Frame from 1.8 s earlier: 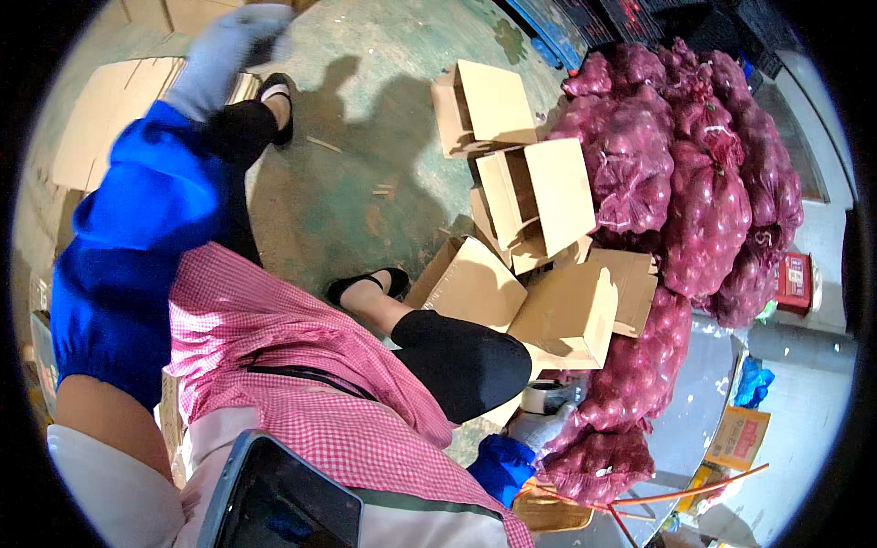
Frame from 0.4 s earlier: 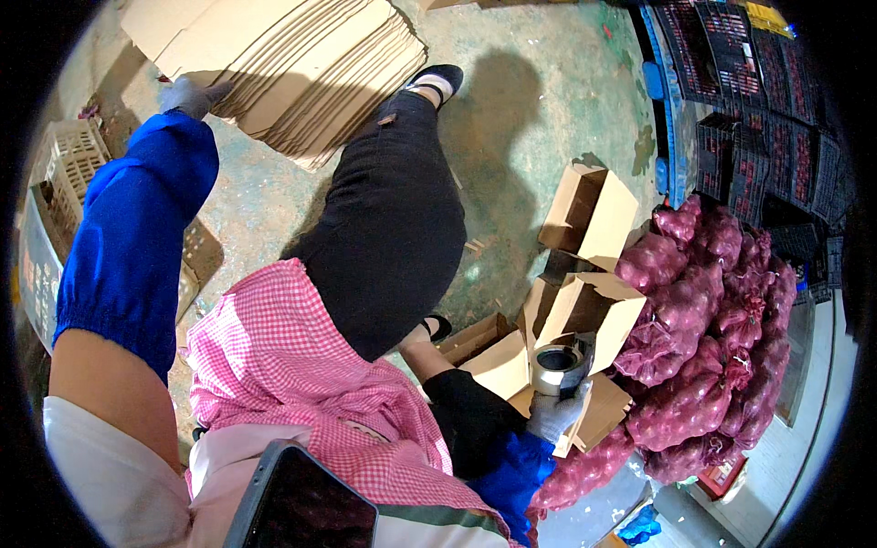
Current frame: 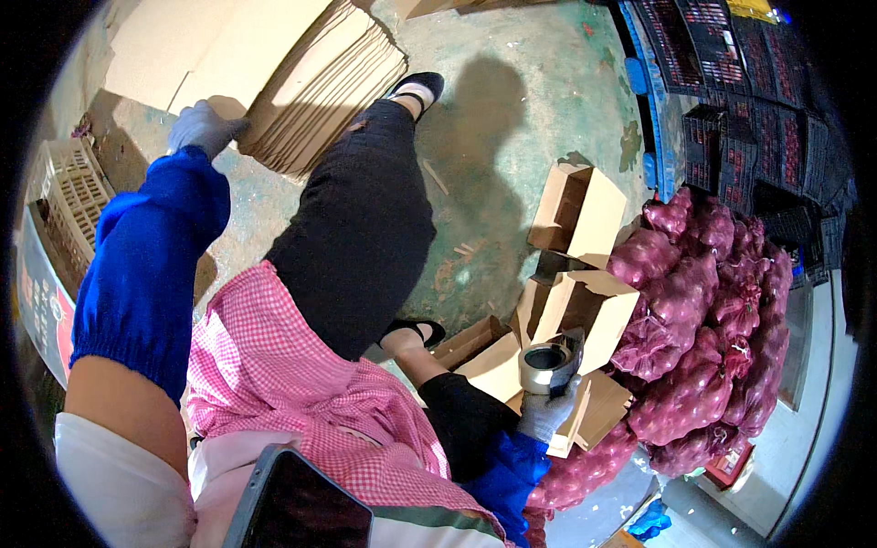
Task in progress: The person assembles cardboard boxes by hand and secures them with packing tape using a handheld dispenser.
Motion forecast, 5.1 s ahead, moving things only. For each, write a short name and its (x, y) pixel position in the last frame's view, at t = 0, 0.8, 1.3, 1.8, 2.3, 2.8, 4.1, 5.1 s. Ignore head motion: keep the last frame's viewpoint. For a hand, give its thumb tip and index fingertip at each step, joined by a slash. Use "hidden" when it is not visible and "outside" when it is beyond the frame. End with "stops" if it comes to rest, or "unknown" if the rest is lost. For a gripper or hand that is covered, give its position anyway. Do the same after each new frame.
brown cardboard box: (212, 48) (349, 170) (586, 398) (509, 367) (529, 354) (495, 281) (485, 309) (491, 346)
black tape dispenser with tape roll: (551, 362) (531, 385) (503, 377) (495, 373) (515, 419) hidden (482, 349) (507, 391)
right hand: (580, 378)/(569, 356) (552, 399)/(548, 379) (540, 395)/(531, 381) (535, 370)/(531, 360) (577, 387)/(564, 365) (456, 347)/(460, 349) (515, 299)/(502, 298) (531, 369)/(528, 364)

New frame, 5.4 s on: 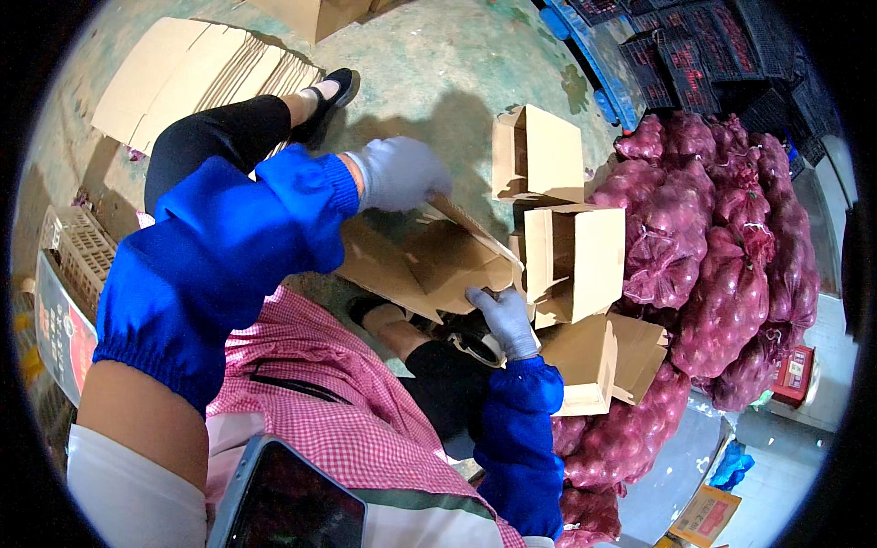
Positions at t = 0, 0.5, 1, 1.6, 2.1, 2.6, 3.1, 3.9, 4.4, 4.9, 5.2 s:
brown cardboard box: (432, 260) (416, 263) (435, 246) (435, 221) (435, 220) (426, 212) (425, 211) (411, 212) (418, 217) (421, 219) (423, 223)
black tape dispenser with tape roll: (473, 338) (481, 334) (480, 336) (485, 327) (473, 295) (481, 292) (565, 248) (474, 245) (521, 273) (506, 269) (507, 269)
left hand: (417, 192)/(434, 188) (345, 239)/(339, 182) (376, 193)/(368, 188) (416, 239)/(369, 219) (387, 267)/(375, 228) (422, 229)/(423, 218) (405, 256)/(417, 230) (400, 231)/(412, 209) (391, 178)/(375, 146) (398, 177)/(382, 155) (401, 176)/(383, 158)
right hand: (474, 292)/(481, 303) (486, 286)/(492, 295) (483, 290)/(497, 295) (489, 266)/(486, 272) (465, 250)/(481, 264) (483, 266)/(489, 269) (595, 246)/(589, 241) (504, 248)/(500, 240) (551, 281)/(539, 268) (536, 275)/(523, 262) (532, 276)/(522, 268)

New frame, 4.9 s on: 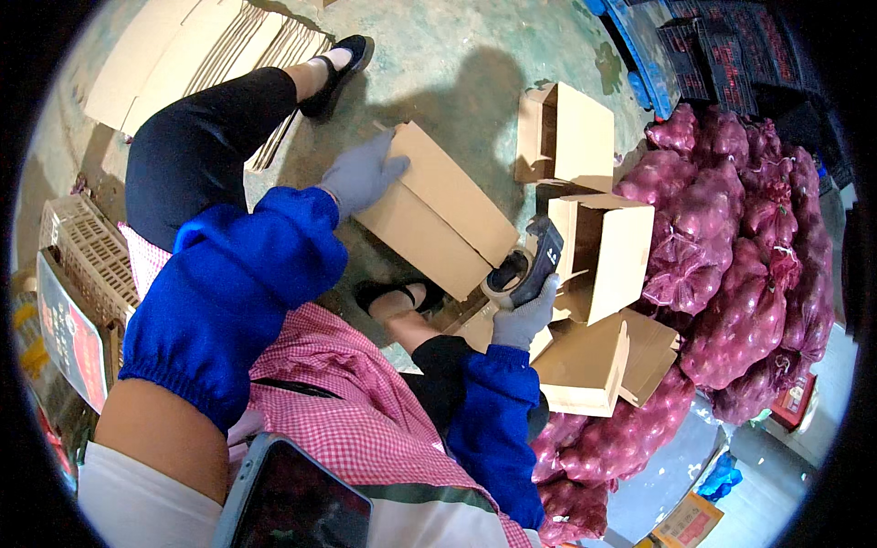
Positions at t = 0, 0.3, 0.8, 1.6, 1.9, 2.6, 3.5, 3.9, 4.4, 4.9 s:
brown cardboard box: (433, 210) (435, 213) (441, 229) (441, 230) stops
black tape dispenser with tape roll: (523, 267) (525, 268) (535, 263) (536, 264) (536, 265) (546, 291) (448, 303) (459, 290) (522, 286) (545, 282)
left hand: (407, 162)/(390, 134) (411, 160)/(392, 137) (400, 184)/(386, 157) (404, 192)/(388, 160) (403, 191)/(375, 159) (415, 206)/(452, 193) (422, 202)/(446, 192) (422, 225)/(436, 206) (420, 243)/(432, 213) (420, 240)/(432, 209)
right hand: (555, 277)/(542, 260) (551, 280)/(541, 268) (562, 270)/(550, 267) (561, 273)/(551, 271) (560, 275)/(548, 269) (581, 312)/(568, 298) (474, 309)/(450, 282) (486, 297)/(467, 274) (541, 294)/(537, 273) (556, 292)/(559, 272)

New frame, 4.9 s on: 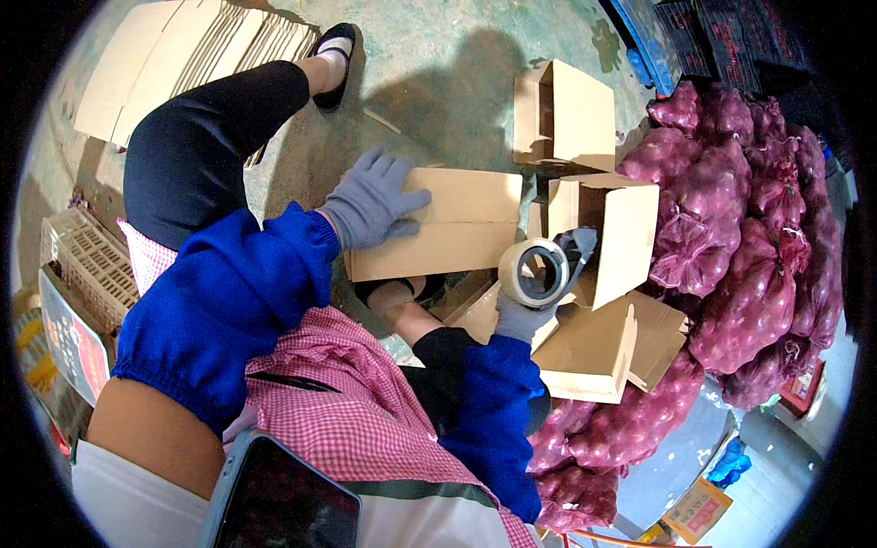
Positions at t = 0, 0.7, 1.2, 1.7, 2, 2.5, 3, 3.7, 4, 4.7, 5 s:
black tape dispenser with tape roll: (545, 267) (551, 284) (517, 286) (519, 276) (528, 269) (529, 288) (500, 289) (543, 224) (531, 208) (504, 223) (470, 224)
right hand: (558, 277)/(560, 256) (584, 302)/(571, 282) (526, 265)/(522, 261) (512, 263)/(517, 258) (533, 267)/(538, 263) (550, 265)/(539, 272) (493, 266)/(508, 252) (557, 211)/(569, 217) (543, 197)/(553, 204) (547, 236)/(533, 230) (507, 237)/(496, 234)

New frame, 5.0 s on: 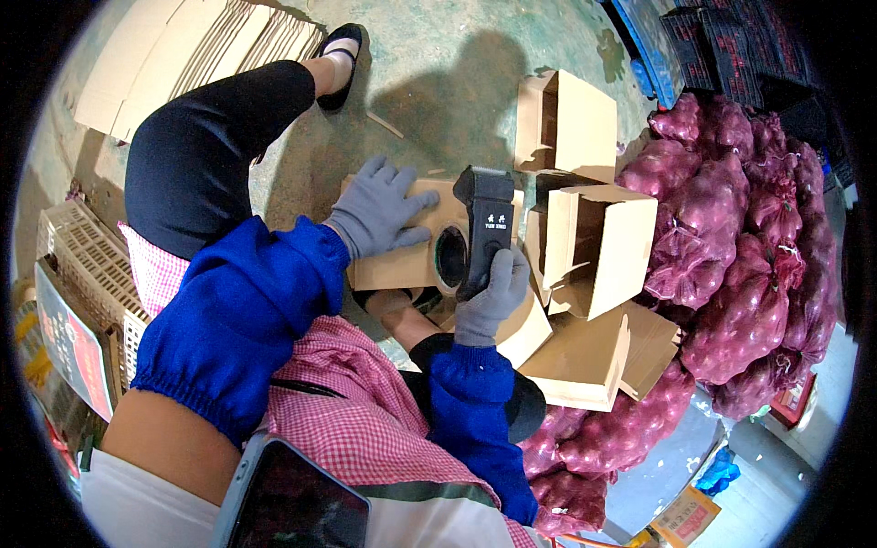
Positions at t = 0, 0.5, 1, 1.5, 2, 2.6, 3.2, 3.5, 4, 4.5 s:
black tape dispenser with tape roll: (473, 236) (474, 240) (467, 242) (470, 238) (462, 264) (459, 249) (459, 220) (456, 222) (469, 217) (477, 239)
left hand: (425, 232)/(430, 195) (440, 165)/(430, 167) (467, 185)/(458, 185) (456, 148)/(438, 157) (430, 208)/(410, 200) (406, 202)/(406, 178) (403, 293)/(423, 217) (400, 292)/(420, 213) (400, 292)/(423, 216) (399, 299)/(429, 227)
right hand: (509, 251)/(498, 246) (497, 258)/(482, 270) (494, 262)/(479, 269) (499, 260)/(482, 270) (500, 279)/(481, 290) (497, 261)/(483, 271) (491, 213)/(478, 227) (489, 209)/(474, 224) (508, 184)/(489, 185) (522, 208)/(492, 215)

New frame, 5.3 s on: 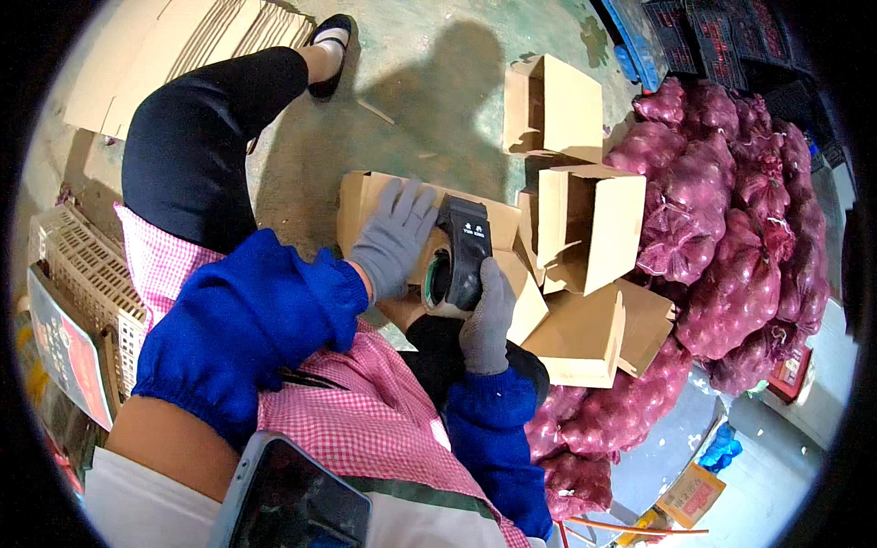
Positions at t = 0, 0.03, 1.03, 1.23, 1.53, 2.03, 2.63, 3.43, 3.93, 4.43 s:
brown cardboard box: (428, 230) (426, 228) (439, 234) (439, 234) (435, 232) (438, 229) (428, 242) (435, 221) (423, 217) (428, 211)
black tape dispenser with tape roll: (456, 256) (456, 254) (452, 403) (434, 379) (418, 349) (420, 323) (522, 306) (495, 298) (512, 299) (511, 289)
left hand: (408, 262)/(430, 204) (410, 262)/(430, 204) (411, 271)/(427, 200) (414, 268)/(430, 199) (407, 273)/(429, 200) (406, 273)/(430, 194) (376, 230)/(399, 186) (386, 190)/(373, 158) (391, 280)/(383, 274) (371, 128)/(367, 131)
right hand: (496, 259)/(472, 265) (494, 259)/(471, 264) (475, 413)/(461, 417) (457, 383)/(442, 393) (441, 349)/(432, 363) (442, 301)/(432, 308) (553, 319)/(539, 300) (503, 291)/(518, 281) (542, 309)/(523, 298) (533, 291)/(518, 283)

